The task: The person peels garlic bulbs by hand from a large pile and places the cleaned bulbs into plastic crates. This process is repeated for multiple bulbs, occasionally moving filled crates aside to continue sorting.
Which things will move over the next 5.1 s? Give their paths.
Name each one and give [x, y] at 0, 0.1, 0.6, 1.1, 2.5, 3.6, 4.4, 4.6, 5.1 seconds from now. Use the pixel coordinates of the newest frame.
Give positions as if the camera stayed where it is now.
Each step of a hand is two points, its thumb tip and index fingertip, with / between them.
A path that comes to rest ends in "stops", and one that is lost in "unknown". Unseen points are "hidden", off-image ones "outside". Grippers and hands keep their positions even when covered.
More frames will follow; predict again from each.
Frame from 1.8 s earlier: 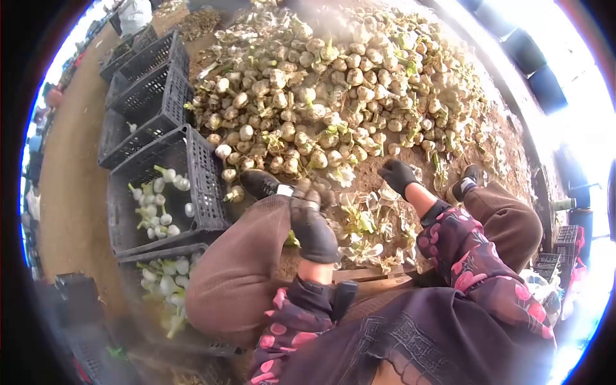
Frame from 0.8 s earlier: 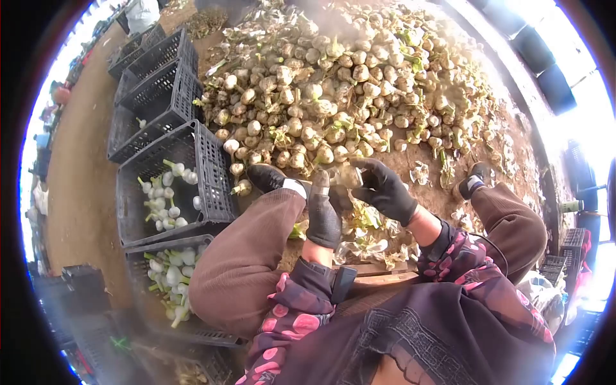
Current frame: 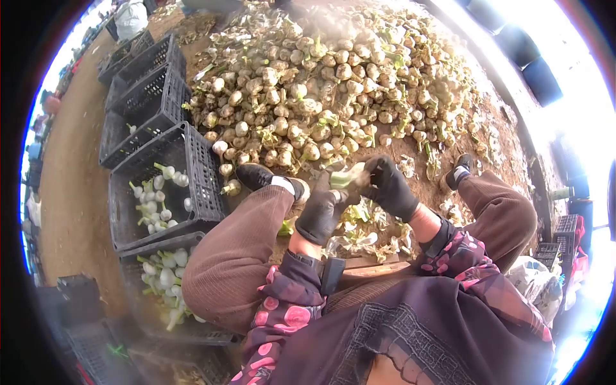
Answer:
small garlic bulb with stalk: [357, 176] [359, 176] [355, 175] [350, 177] [365, 189] [364, 192] [344, 190] [318, 173] [131, 105]
left hand: [343, 185]/[344, 170] [343, 185]/[343, 167] [339, 188]/[338, 161] [335, 187]/[339, 167] [369, 205]/[362, 175] [362, 211]/[362, 182] [347, 194]/[345, 179] [321, 191]/[312, 172] [279, 181]/[276, 172]
right hand: [359, 194]/[365, 173] [361, 192]/[368, 172] [362, 177]/[361, 164] [357, 192]/[361, 175] [378, 179]/[366, 176] [375, 182]/[375, 188] [337, 192]/[326, 178] [313, 179]/[306, 170] [214, 120]/[212, 117]

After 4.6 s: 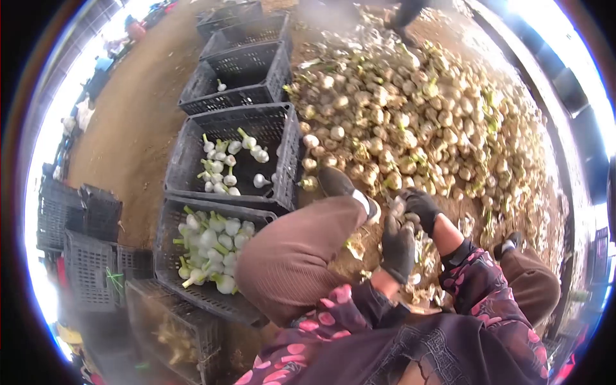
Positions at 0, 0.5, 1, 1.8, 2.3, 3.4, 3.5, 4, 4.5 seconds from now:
small garlic bulb with stalk: [401, 204] [246, 64] hidden hidden hidden hidden hidden hidden hidden
large garlic bulb with green stalk: hidden hidden hidden [401, 153] [412, 192] [441, 224] [439, 226] [445, 230] [454, 225]
left hand: [408, 223]/[406, 203] [377, 200]/[375, 190] [400, 214]/[401, 208] [401, 217]/[402, 210] [407, 204]/[401, 188] [427, 223]/[427, 207] [423, 225]/[423, 206] [432, 235]/[442, 214] [445, 238]/[444, 219]
right hand: [395, 208]/[391, 197] [328, 117]/[325, 113] [441, 185]/[445, 175] [412, 158]/[412, 154] [421, 188]/[423, 184] [435, 242]/[451, 210] [435, 240]/[450, 212] [460, 219]/[447, 215] [467, 220]/[461, 214]

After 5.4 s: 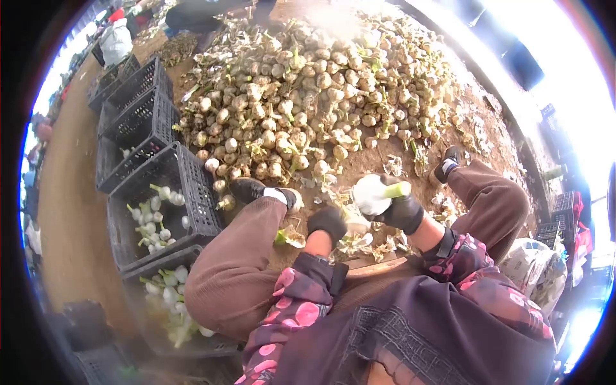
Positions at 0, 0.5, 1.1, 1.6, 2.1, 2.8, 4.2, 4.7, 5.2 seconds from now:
large garlic bulb with green stalk: [372, 194] [351, 186] [343, 187] [343, 185] [345, 183] [359, 189] [158, 282] stops
garlic bulb with long green stalk: hidden hidden hidden hidden hidden hidden [300, 158] [334, 180] [346, 186]
left hand: [344, 220]/[341, 216] [363, 203]/[360, 180] [350, 203]/[327, 175] [344, 196]/[353, 200] [346, 201]/[354, 199] [349, 198]/[350, 167] [324, 194]/[320, 187] [314, 174]/[323, 180] [332, 185]/[340, 188]
right hand: [387, 176]/[362, 178] [367, 187]/[358, 172] [365, 181]/[363, 187] [378, 186]/[378, 181] [372, 171]/[376, 174] [381, 184]/[371, 165] [303, 165]/[295, 154] [340, 193]/[336, 163] [347, 198]/[350, 168]

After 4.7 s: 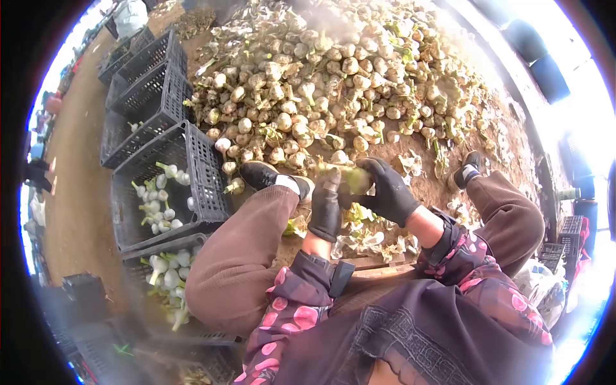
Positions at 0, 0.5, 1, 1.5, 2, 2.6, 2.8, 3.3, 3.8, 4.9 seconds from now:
garlic bulb with long green stalk: [355, 180] [368, 189] [368, 187] [390, 189] [366, 191] [371, 194] [377, 206] [355, 170] hidden hidden
left hand: [334, 171]/[343, 178] [353, 185]/[361, 189] [359, 201]/[364, 197] [358, 225]/[354, 201] [376, 206]/[361, 181] [374, 211]/[374, 182] [375, 214]/[383, 195] [351, 200]/[350, 181] [347, 199]/[349, 192] [346, 183]/[358, 176]
right hand: [359, 195]/[360, 162] [367, 203]/[375, 171] [378, 177]/[370, 182] [402, 178]/[386, 172] [378, 194]/[381, 179] [395, 172]/[394, 177] [408, 150]/[405, 154] [346, 166]/[341, 157] [309, 163]/[308, 159] [352, 182]/[348, 155]

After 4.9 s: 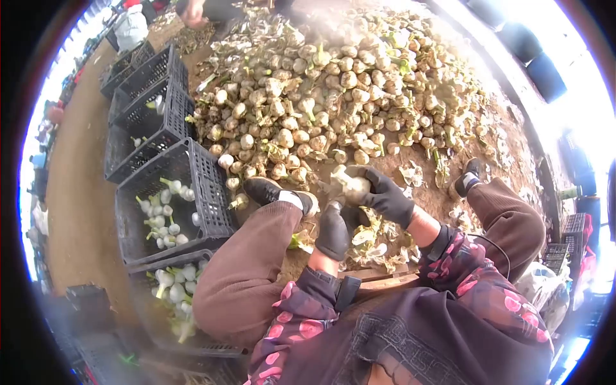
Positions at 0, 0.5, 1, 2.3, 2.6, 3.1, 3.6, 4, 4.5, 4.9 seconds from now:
garlic bulb with short green stalk: [354, 188] [364, 205] [371, 198] [381, 195] [360, 206] [386, 214] [341, 175] [176, 300] hidden hidden
garlic bulb with thick green stalk: hidden hidden hidden hidden hidden hidden hidden hidden [281, 138] [335, 191]
left hand: [347, 199]/[359, 192] [355, 206]/[354, 190] [364, 205]/[361, 183] [354, 215]/[338, 197] [368, 217]/[363, 204] [387, 234]/[398, 213] [348, 212]/[325, 190] [330, 207]/[336, 201] [326, 200]/[321, 192] [322, 184]/[321, 186]
right hand: [353, 198]/[348, 171] [360, 225]/[365, 194] [368, 217]/[377, 185] [395, 187]/[382, 185] [367, 211]/[365, 200] [399, 164]/[401, 166] [335, 173]/[333, 161] [262, 195]/[263, 185] [289, 148]/[278, 131] [341, 205]/[330, 176]

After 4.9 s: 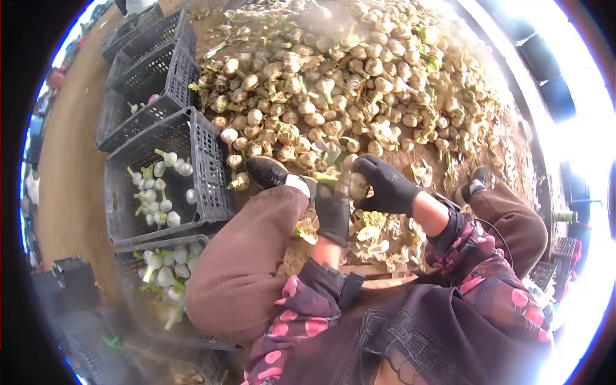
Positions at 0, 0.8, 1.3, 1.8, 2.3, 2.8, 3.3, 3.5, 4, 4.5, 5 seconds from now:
garlic bulb with thick green stalk: [354, 185] [387, 203] [395, 195] [422, 197] [387, 207] [382, 206] [400, 218] [388, 207] [395, 216] [398, 214] [376, 201]
left hand: [340, 176]/[337, 176] [380, 199]/[384, 194] [379, 212]/[384, 205] [368, 223]/[363, 195] [398, 221]/[382, 192] [391, 223]/[379, 196] [396, 231]/[406, 206] [386, 232]/[399, 211] [392, 237]/[404, 223] [385, 221]/[388, 200] [368, 211]/[366, 198]
right hand: [359, 201]/[352, 169] [393, 220]/[400, 187] [401, 189]/[394, 184] [440, 183]/[421, 177] [402, 215]/[402, 209] [402, 209]/[405, 204] [413, 172]/[416, 172] [406, 180]/[402, 177] [416, 175]/[417, 178] [414, 207]/[416, 195] [402, 198]/[402, 172]

